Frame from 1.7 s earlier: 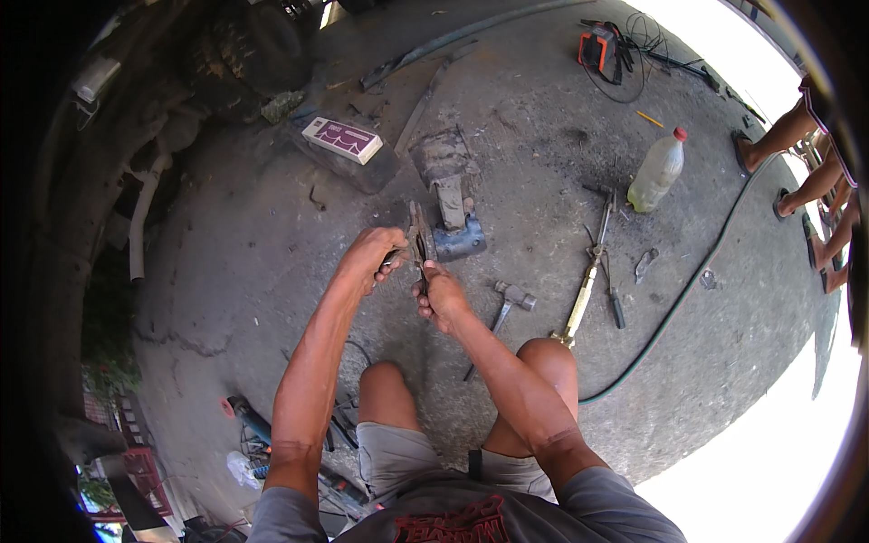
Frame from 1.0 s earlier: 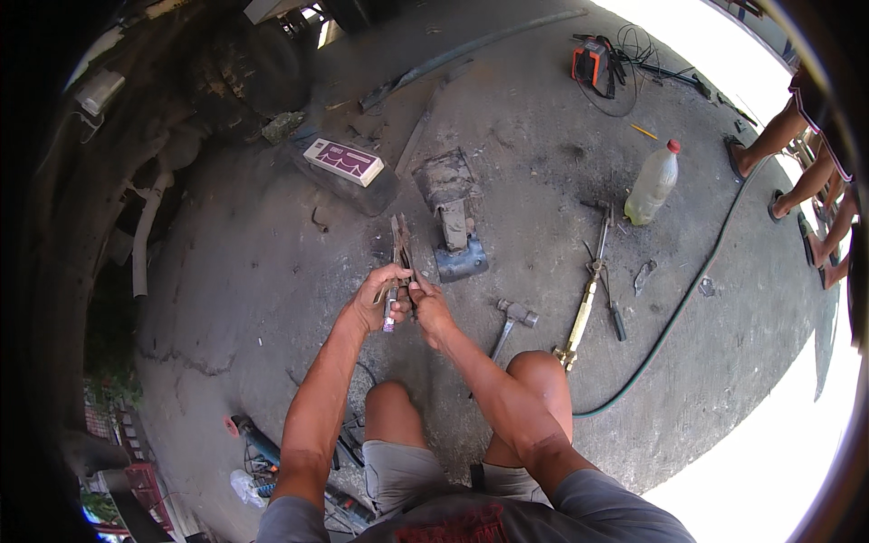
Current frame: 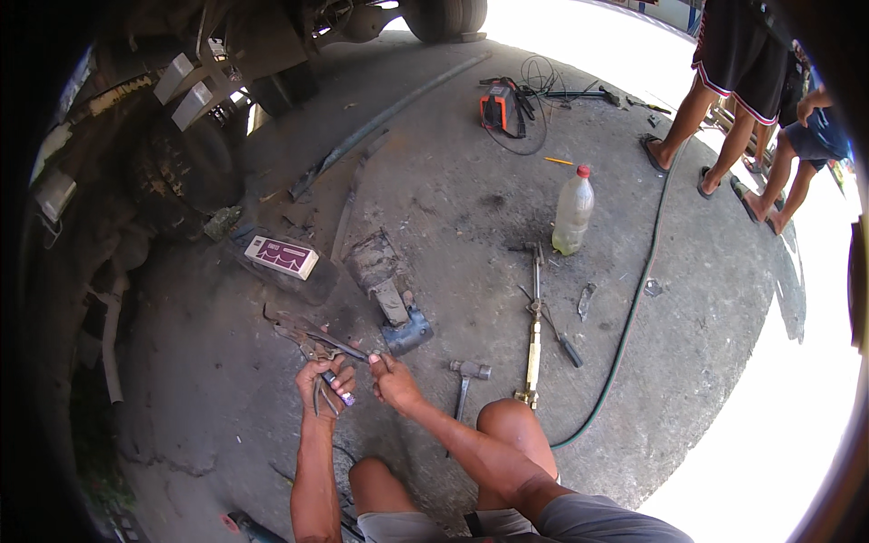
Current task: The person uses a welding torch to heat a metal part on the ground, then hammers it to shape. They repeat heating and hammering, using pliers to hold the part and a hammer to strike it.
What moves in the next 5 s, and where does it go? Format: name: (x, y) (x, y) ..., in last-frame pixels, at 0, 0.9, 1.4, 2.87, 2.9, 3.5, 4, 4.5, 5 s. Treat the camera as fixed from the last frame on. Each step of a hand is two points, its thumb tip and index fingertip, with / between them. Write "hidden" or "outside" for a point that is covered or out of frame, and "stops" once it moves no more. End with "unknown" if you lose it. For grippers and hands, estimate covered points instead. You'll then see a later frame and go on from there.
metal locking pliers: (319, 346) (353, 331) (350, 321) (394, 345) (396, 337) (411, 315) (410, 307) (403, 304) (412, 306)
left hand: (322, 364)/(325, 330) (359, 339)/(355, 343) (354, 337)/(363, 334) (403, 365)/(401, 369) (406, 357)/(404, 362) (412, 283)/(407, 317) (414, 288)/(416, 298) (404, 279)/(412, 294) (415, 298)/(414, 301)
right hand: (372, 351)/(372, 373) (390, 380)/(405, 379) (392, 386)/(406, 382) (410, 372)/(415, 374) (415, 369)/(420, 367) (432, 327)/(426, 323) (433, 313)/(430, 324) (438, 321)/(426, 341) (433, 324)/(432, 337)

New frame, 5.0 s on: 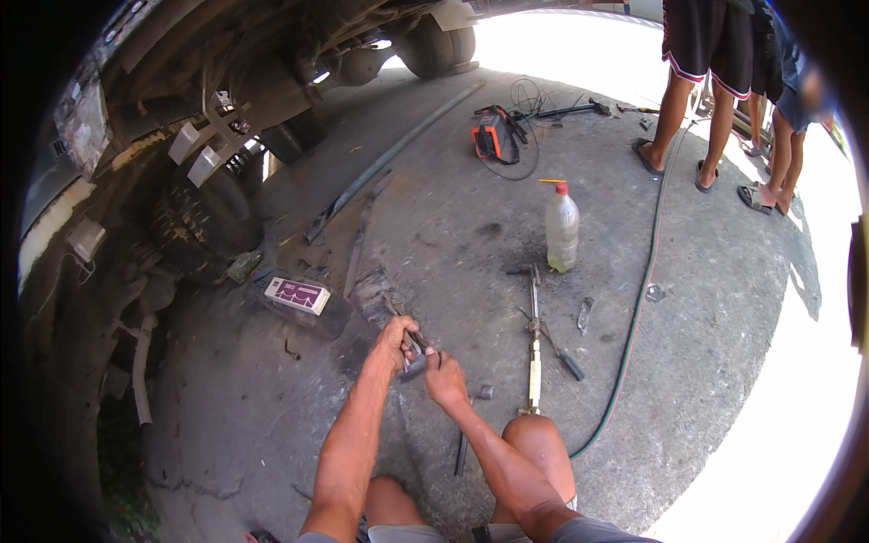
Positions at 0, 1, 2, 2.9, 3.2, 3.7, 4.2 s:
right hand: (431, 347)/(433, 360) (431, 349)/(442, 365) (439, 346)/(436, 368) (435, 348)/(434, 370) (435, 348)/(431, 372) (445, 329)/(439, 356) (432, 358)/(432, 379)

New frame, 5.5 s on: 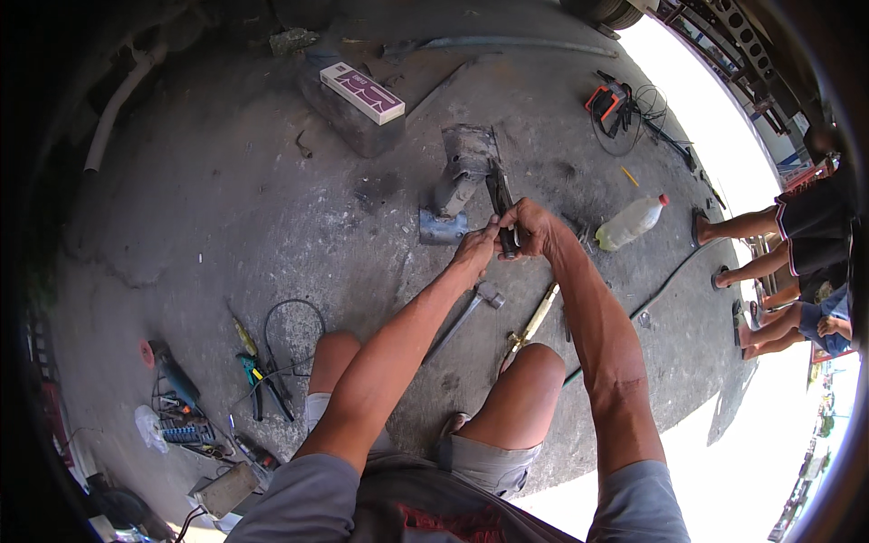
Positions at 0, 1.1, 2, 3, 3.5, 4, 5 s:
metal locking pliers: (501, 204) (504, 203) (424, 175) (413, 176) (446, 213) (442, 212) (432, 226)
left hand: (499, 219)/(503, 243) (367, 373)/(364, 366) (365, 365)/(362, 361) (361, 366)/(358, 363) (431, 210)/(411, 219) (432, 234)/(406, 227) (396, 364)/(387, 365)
right hand: (497, 220)/(493, 227) (494, 222)/(505, 234) (405, 189)/(414, 208) (391, 189)/(398, 207) (421, 209)/(416, 227) (531, 265)/(519, 275) (544, 324)/(544, 323)

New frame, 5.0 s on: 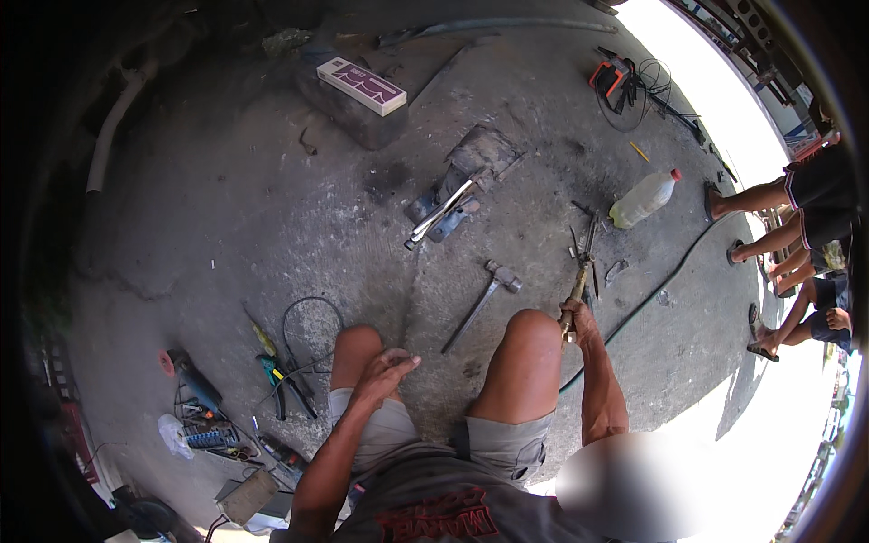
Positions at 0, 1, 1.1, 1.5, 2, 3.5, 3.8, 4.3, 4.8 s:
brass gas torch with hose: (582, 276) (778, 307) (776, 331) (644, 316) (569, 272) (529, 285) (577, 287) (594, 288) (584, 296)
left hand: (416, 354)/(408, 356) (622, 404)/(626, 385) (612, 418)/(612, 417) (526, 405)/(525, 422) (499, 373)/(490, 384) (470, 360)/(466, 377) (505, 352)/(486, 367) (521, 344)/(496, 362) (631, 280)/(600, 267)
right hand: (562, 304)/(563, 303) (732, 344)/(722, 314) (723, 374)/(717, 338) (674, 415)/(601, 349) (620, 326)/(541, 317) (562, 312)/(508, 315) (609, 325)/(553, 309) (625, 329)/(574, 309) (621, 332)/(565, 289)

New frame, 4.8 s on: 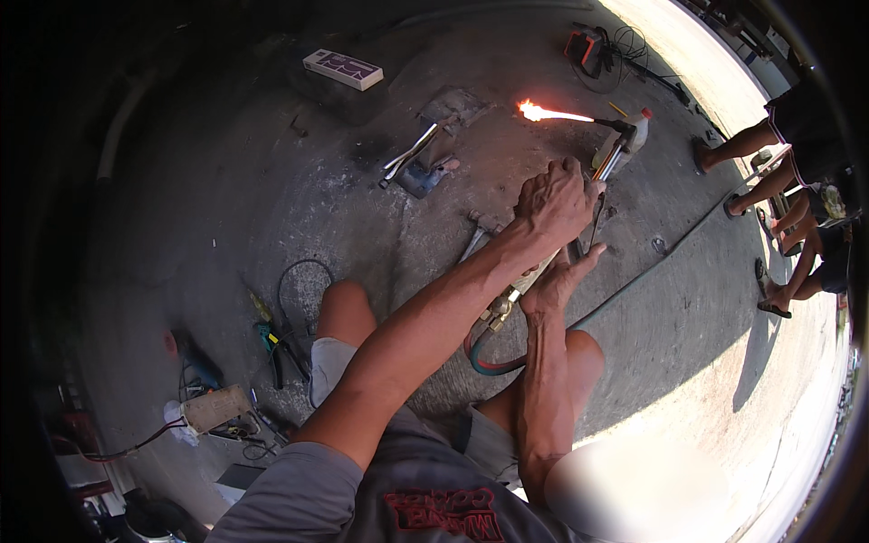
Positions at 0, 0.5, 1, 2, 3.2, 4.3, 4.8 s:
brass gas torch with hose: (563, 224) (563, 228) (568, 220) (543, 220) (461, 232) stops
left hand: (600, 189)/(569, 186) (594, 183)/(571, 182) (571, 230)/(537, 222) (503, 303)/(476, 300) (456, 320)/(433, 328) (452, 308)/(433, 324) (435, 306)/(435, 330)
right hand: (604, 251)/(540, 215) (597, 252)/(535, 227) (599, 249)/(545, 227) (574, 242)/(519, 242) (488, 233)/(451, 261) (484, 235)/(454, 266) (488, 231)/(453, 259)

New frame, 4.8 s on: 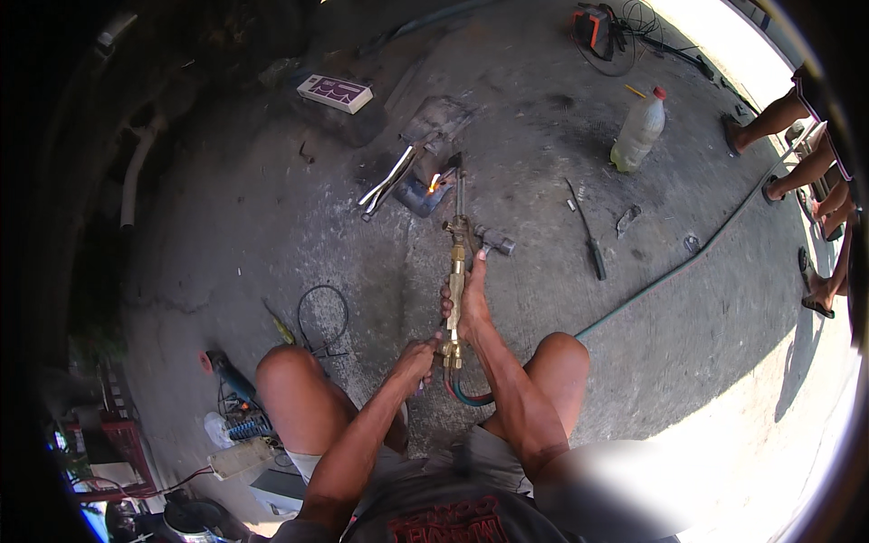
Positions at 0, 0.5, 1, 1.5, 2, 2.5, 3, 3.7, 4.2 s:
metal locking pliers: (387, 179) (387, 179) (387, 179) (387, 179) (397, 176) (393, 154) (371, 135) (353, 140) (356, 138)
brass gas torch with hose: (459, 254) (460, 258) (463, 263) (464, 256) (466, 256) (486, 246) (469, 247) stops
steel bracket with end plates: (428, 156) (428, 156) (428, 156) (428, 156) (428, 156) (432, 151) (422, 143) (407, 140) (407, 139)
left hand: (438, 331)/(440, 353) (451, 339)/(459, 358) (457, 340)/(465, 360) (435, 326)/(421, 336) (383, 213)/(364, 197) (372, 190)/(365, 172) (357, 172)/(346, 160) (364, 173)/(350, 174) (366, 171)/(348, 174)
right hand: (485, 251)/(452, 282) (485, 258)/(459, 292) (488, 259)/(460, 292) (491, 257)/(463, 290) (486, 261)/(461, 291) (504, 256)/(475, 281) (486, 256)/(464, 284) stops

